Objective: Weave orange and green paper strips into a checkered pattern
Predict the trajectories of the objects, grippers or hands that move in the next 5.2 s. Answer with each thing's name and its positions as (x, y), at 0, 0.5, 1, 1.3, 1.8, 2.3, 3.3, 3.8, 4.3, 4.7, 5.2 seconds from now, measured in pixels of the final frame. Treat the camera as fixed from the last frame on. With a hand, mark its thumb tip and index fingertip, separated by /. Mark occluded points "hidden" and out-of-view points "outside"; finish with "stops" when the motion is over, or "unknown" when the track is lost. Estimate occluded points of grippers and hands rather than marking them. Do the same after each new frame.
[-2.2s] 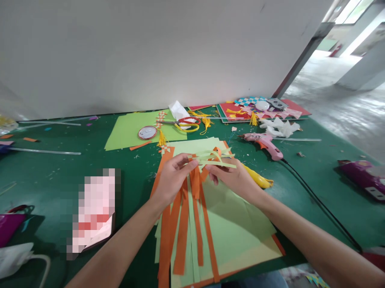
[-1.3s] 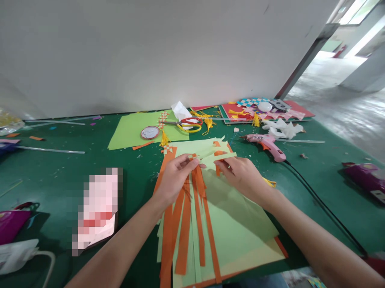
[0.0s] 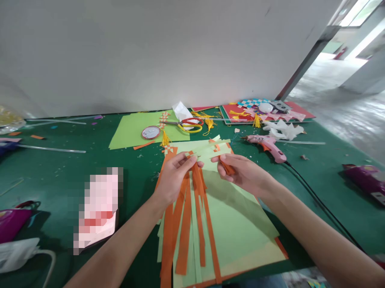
woven orange and green paper strips: (207, 157) (207, 158) (207, 158) (207, 159) (206, 158) (207, 160) (206, 161) stops
left hand: (197, 157)/(196, 162) (200, 159)/(196, 167) (202, 160)/(197, 170) (202, 161)/(201, 162) (200, 159)/(201, 156) (200, 159)/(201, 156) (200, 158)/(202, 158) (202, 160)/(203, 159) (205, 161)/(206, 161) (205, 162)/(207, 163) (202, 160)/(203, 161)
right hand: (221, 156)/(213, 162) (215, 159)/(210, 168) (210, 165)/(209, 178) (211, 166)/(212, 181) (210, 168)/(208, 181) (212, 168)/(213, 186) (209, 170)/(211, 187) (208, 172)/(207, 185) (206, 173)/(206, 186) (206, 174)/(208, 186) (202, 178)/(214, 194)

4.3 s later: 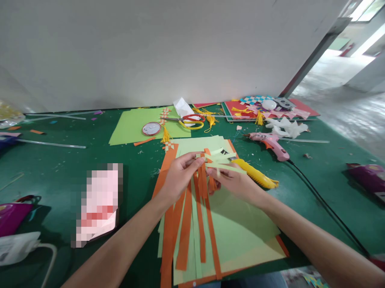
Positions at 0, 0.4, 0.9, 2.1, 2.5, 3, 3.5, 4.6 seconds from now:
woven orange and green paper strips: (209, 162) (209, 162) (207, 161) (206, 161) (210, 161) (216, 171) (214, 168) (213, 165)
left hand: (206, 158)/(207, 158) (207, 158)/(208, 159) (203, 156)/(204, 158) (205, 157)/(206, 154) (203, 157)/(216, 157) (211, 164)/(215, 151) (214, 165)/(207, 149) (217, 166)/(201, 177)
right hand: (208, 170)/(207, 183) (208, 171)/(209, 182) (203, 175)/(215, 191) (204, 172)/(216, 186) (211, 166)/(216, 182) (224, 171)/(210, 159) (222, 159)/(214, 145) (214, 164)/(213, 164)

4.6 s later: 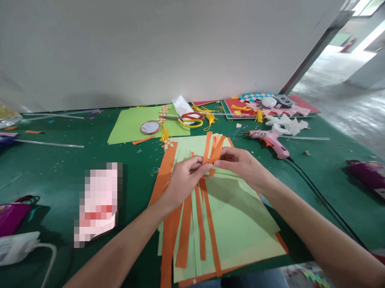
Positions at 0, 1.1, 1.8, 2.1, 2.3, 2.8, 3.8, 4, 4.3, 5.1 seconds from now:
woven orange and green paper strips: (212, 163) (215, 166) (212, 165) (213, 166) (213, 166) (208, 162) (197, 155) (198, 155) (202, 159) (200, 160)
left hand: (216, 164)/(201, 176) (217, 169)/(206, 180) (216, 168)/(200, 176) (216, 169)/(197, 177) (216, 169)/(198, 177) (211, 161)/(201, 172) (195, 151)/(192, 159) (198, 153)/(197, 159) (206, 156)/(198, 170) (201, 157)/(189, 171)
right hand: (213, 163)/(213, 163) (213, 160)/(219, 166) (223, 148)/(225, 144) (218, 156)/(220, 160) (217, 156)/(220, 161) (219, 155)/(222, 160) (224, 159)/(214, 158) (219, 164)/(209, 164) (221, 163)/(212, 161) (210, 178)/(203, 177)

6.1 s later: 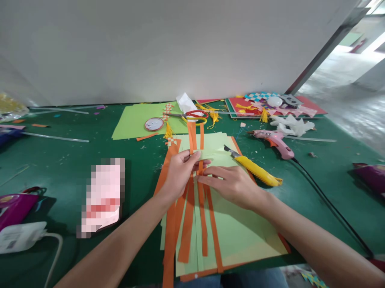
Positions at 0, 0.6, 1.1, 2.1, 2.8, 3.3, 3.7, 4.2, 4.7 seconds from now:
left hand: (206, 151)/(202, 159) (207, 152)/(203, 160) (207, 152)/(198, 164) (211, 155)/(192, 170) (208, 153)/(190, 168) (204, 153)/(195, 166) (202, 150)/(197, 163) (203, 149)/(196, 165) (211, 157)/(192, 175)
right hand: (212, 178)/(199, 179) (207, 169)/(210, 176) (203, 170)/(210, 182) (205, 175)/(209, 183) (206, 169)/(217, 179) (208, 163)/(218, 179) (209, 168)/(215, 179) (208, 170)/(217, 181) (208, 165)/(222, 182)

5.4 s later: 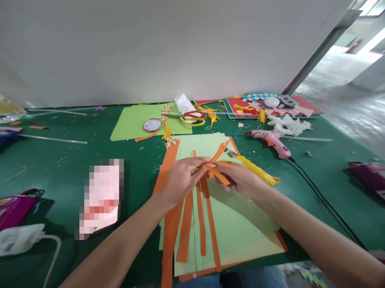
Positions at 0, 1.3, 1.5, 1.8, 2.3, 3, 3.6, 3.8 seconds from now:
woven orange and green paper strips: (210, 164) (211, 165) (212, 166) (214, 168) (217, 173) (214, 168) stops
left hand: (207, 165)/(212, 172) (218, 165)/(199, 176) (218, 168)/(196, 176) (222, 173)/(197, 179) (225, 181)/(201, 187) (226, 177)/(198, 179) (223, 179)/(197, 176) (224, 180)/(200, 179)
right hand: (211, 164)/(213, 178) (220, 156)/(222, 162) (221, 155)/(223, 160) (224, 154)/(225, 158) (229, 149)/(230, 154) (218, 160)/(224, 168) (218, 160)/(221, 166) (216, 168)/(217, 171)

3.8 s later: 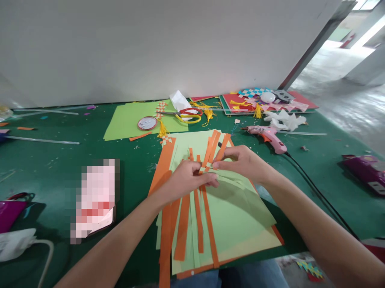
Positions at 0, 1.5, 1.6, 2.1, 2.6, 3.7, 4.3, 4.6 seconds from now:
woven orange and green paper strips: (209, 166) (212, 161) (212, 160) (212, 154) (212, 154) (213, 154) (212, 154) (211, 156)
left hand: (220, 177)/(196, 177) (218, 173)/(207, 152) (217, 173)/(207, 150) (209, 166)/(212, 155) (207, 166)/(213, 156) (206, 163)/(209, 152) (205, 161)/(206, 153) (205, 161)/(205, 154)
right hand: (212, 165)/(213, 169) (216, 159)/(217, 164) (216, 157)/(216, 161) (216, 153)/(218, 163) (215, 153)/(216, 157) (215, 156)/(219, 158) stops

